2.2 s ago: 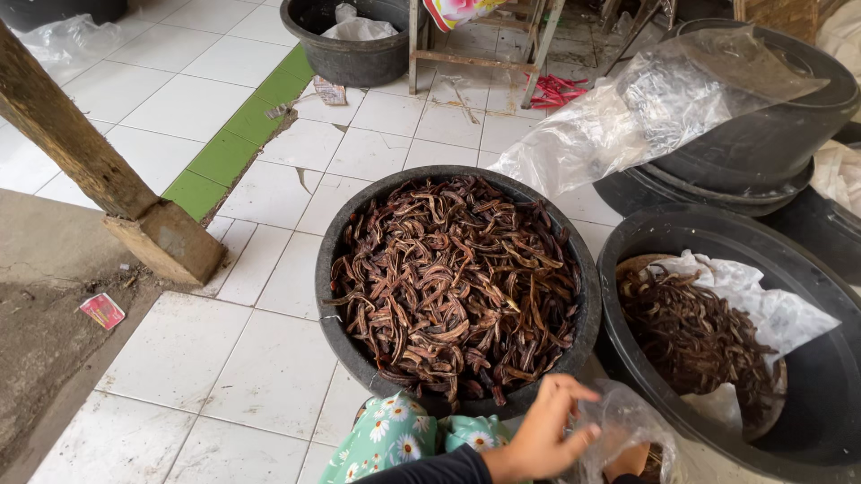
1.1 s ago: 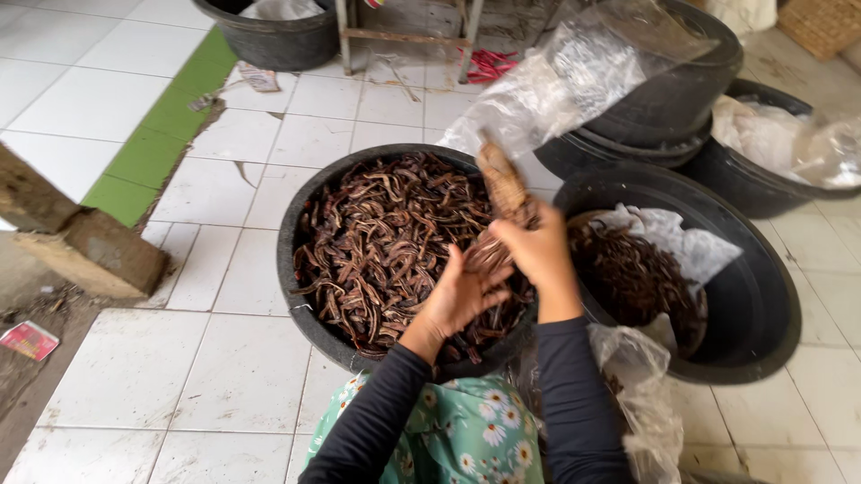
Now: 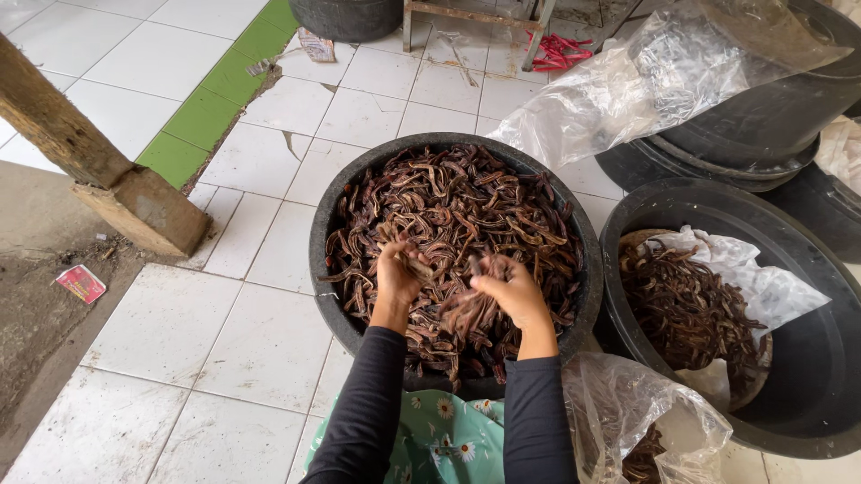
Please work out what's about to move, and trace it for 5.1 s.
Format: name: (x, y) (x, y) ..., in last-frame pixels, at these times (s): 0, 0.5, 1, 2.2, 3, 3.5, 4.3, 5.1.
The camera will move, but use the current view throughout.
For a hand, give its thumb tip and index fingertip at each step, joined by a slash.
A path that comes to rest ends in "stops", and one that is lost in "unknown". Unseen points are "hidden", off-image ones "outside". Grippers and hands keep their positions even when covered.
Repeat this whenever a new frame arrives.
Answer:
bunch of dried brown strips: (471, 296) (450, 284) (437, 267) (428, 261) (430, 269) (426, 269) (407, 257) (426, 264)
left hand: (408, 240)/(412, 235) (461, 285)/(465, 265) (446, 254)/(439, 250) (442, 255)/(437, 247) (424, 250)/(441, 243) (419, 243)/(435, 243) (436, 255)/(430, 255) (443, 257)/(447, 256)
right hand: (474, 281)/(477, 274) (492, 244)/(483, 243) (467, 263)/(465, 255) (455, 266)/(458, 246) (459, 264)/(459, 248) (445, 282)/(450, 269) (469, 253)/(476, 235) (452, 260)/(455, 246)

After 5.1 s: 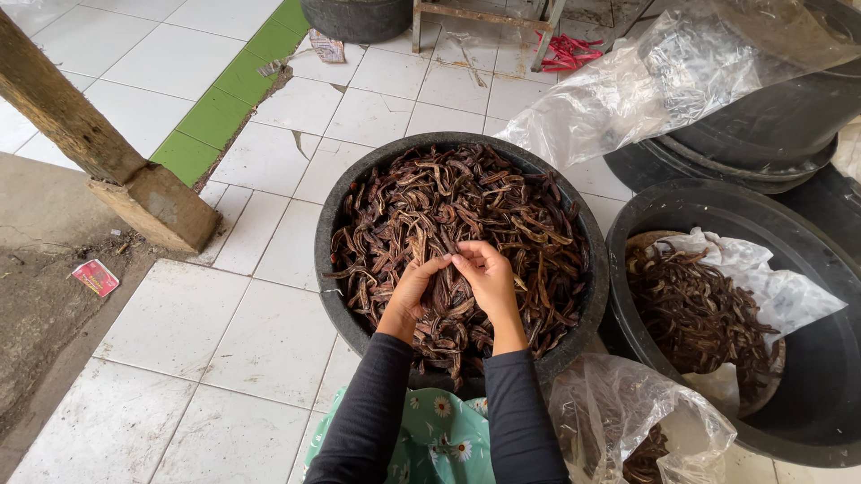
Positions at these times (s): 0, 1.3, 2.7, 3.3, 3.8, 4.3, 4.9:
left hand: (445, 256)/(449, 255) (443, 258)/(438, 244) (434, 250)/(429, 250) (437, 250)/(431, 249) (439, 255)/(432, 254) (442, 253)/(436, 257) (423, 244)/(430, 243)

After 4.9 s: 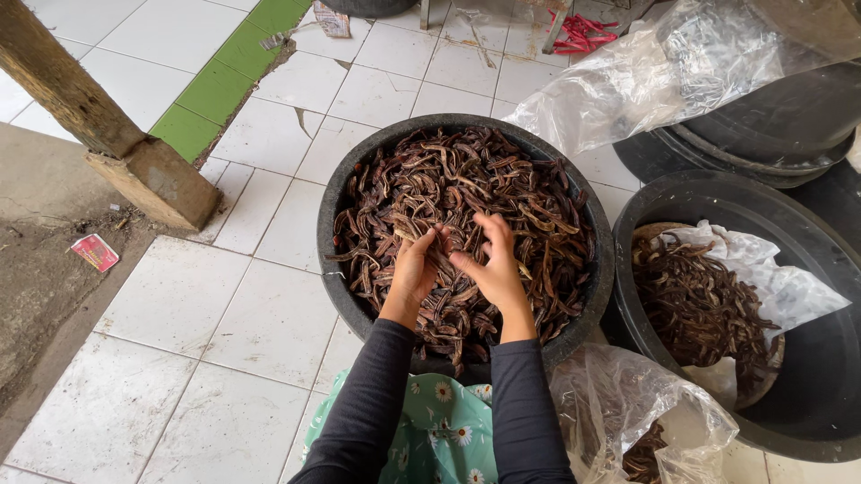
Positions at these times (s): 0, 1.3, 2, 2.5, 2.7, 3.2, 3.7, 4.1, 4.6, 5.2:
bunch of dried brown strips: (425, 245) (438, 243) (436, 248) (397, 240) (403, 246) (413, 234) (423, 245) (454, 250) (463, 247) (462, 243)
left hand: (429, 227)/(435, 227) (453, 236)/(451, 243) (448, 236)/(451, 231) (410, 230)/(404, 222) (416, 232)/(411, 225) (425, 232)/(429, 223) (430, 244)/(432, 243) (448, 244)/(453, 238) (469, 245)/(474, 239) (459, 238)/(458, 233)
right hand: (454, 255)/(473, 221) (460, 250)/(465, 234) (460, 258)/(465, 242) (458, 361)/(439, 329) (448, 347)/(441, 341) (455, 246)/(474, 207) (464, 255)/(461, 246) (468, 262)/(472, 245) (484, 242)/(483, 236) (473, 255)/(478, 236)

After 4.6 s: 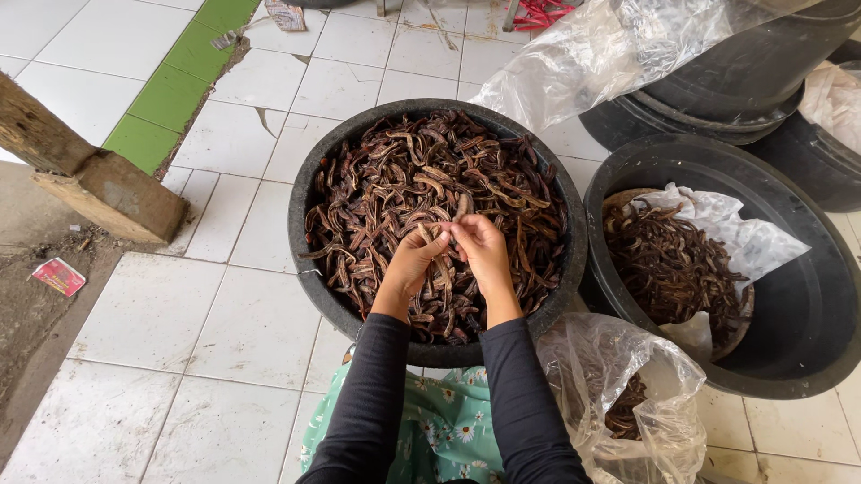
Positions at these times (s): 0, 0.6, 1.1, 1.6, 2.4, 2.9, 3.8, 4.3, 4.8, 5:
clear plastic bag of dried strips: (623, 397) (623, 397) (623, 397) (634, 426) (642, 410) (643, 411) (646, 402) stops
bunch of dried brown strips: hidden hidden hidden hidden hidden (591, 389) (682, 314) (487, 242) (506, 239) (510, 240)
left hand: (441, 231)/(447, 225) (432, 226)/(431, 220) (371, 200)/(349, 184) (618, 384)/(593, 312) (582, 385)/(611, 345) (582, 386)/(613, 349) (574, 304)/(587, 302) (453, 243)/(472, 239) (420, 227)/(420, 221) (424, 217)/(401, 190)
right hand: (455, 227)/(454, 221) (446, 241)/(450, 221) (468, 221)/(491, 187) (690, 419)/(684, 405) (583, 399)/(601, 398) (573, 408)/(589, 412) (659, 312)/(680, 285) (482, 225)/(487, 208) (503, 225)/(510, 221) (506, 228)/(513, 224)

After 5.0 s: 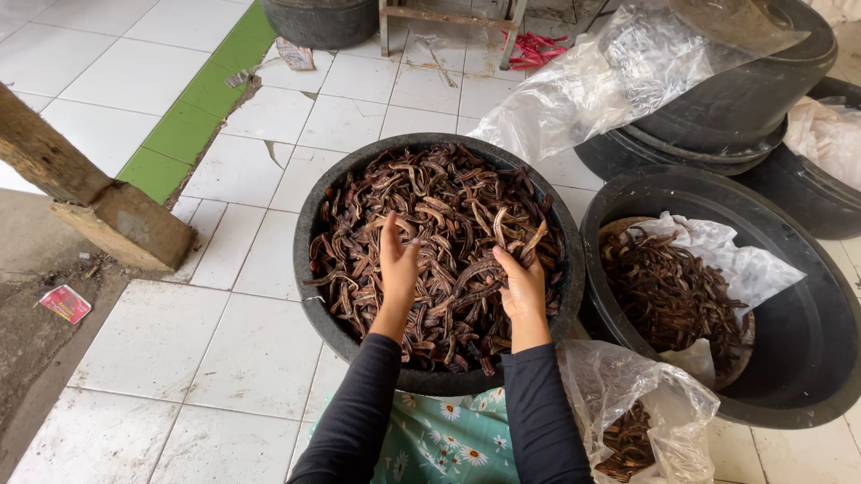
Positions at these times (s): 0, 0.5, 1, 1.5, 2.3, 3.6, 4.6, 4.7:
bunch of dried brown strips: (500, 261) (505, 253) (509, 254) (521, 251) (510, 244) (484, 255) (460, 264) (458, 261)
left hand: (418, 240)/(396, 213) (450, 258)/(448, 252) (475, 292)/(472, 283) (439, 266)/(442, 266) (400, 234)/(367, 221) (446, 246)/(431, 222) (451, 251)/(449, 237) (446, 251)/(444, 234)
right hand: (496, 249)/(503, 245) (499, 247)/(505, 246) (501, 246)/(506, 241) (511, 243)/(517, 242) (496, 248)/(499, 249) (466, 269)/(466, 261) (455, 272)/(448, 265) (456, 268)/(449, 260)

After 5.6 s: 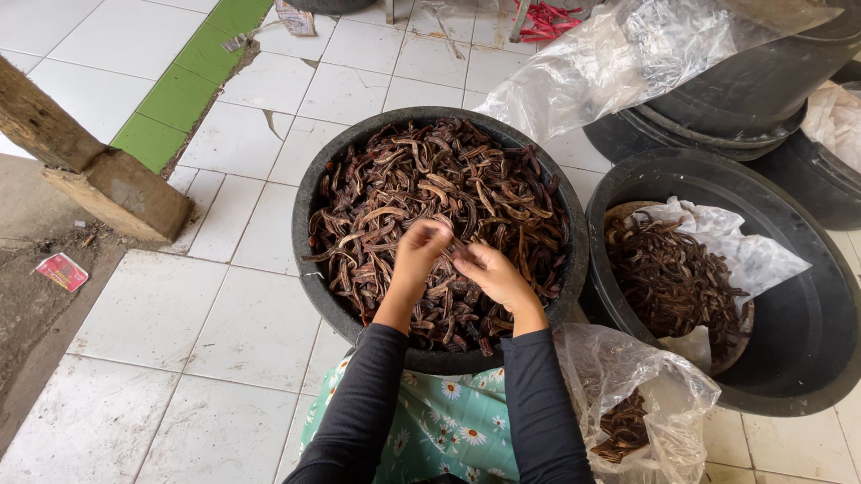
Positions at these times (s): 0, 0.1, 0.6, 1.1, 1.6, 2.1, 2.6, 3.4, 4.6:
clear plastic bag of dried strips: (632, 405) (632, 405) (632, 405) (632, 405) (632, 405) (632, 405) (649, 416) (684, 411) (625, 445)
bunch of dried brown strips: (456, 247) (466, 256) (467, 247) (488, 247) hidden hidden hidden hidden hidden
bunch of dried brown strips: hidden hidden hidden hidden hidden hidden hidden (591, 409) (585, 227)
left hand: (446, 229)/(442, 225) (422, 218)/(402, 216) (464, 253)/(464, 238) (410, 219)/(382, 205) (425, 228)/(404, 207) (563, 322)/(531, 268) (594, 412)/(616, 385) (595, 378)/(627, 359) (486, 260)/(518, 248)
right hand: (457, 258)/(450, 254) (459, 256)/(453, 252) (471, 254)/(468, 228) (476, 251)/(475, 243) (513, 250)/(518, 226) (631, 430)/(623, 413) (606, 415)/(602, 407) (599, 417)/(598, 409) (611, 246)/(636, 244)

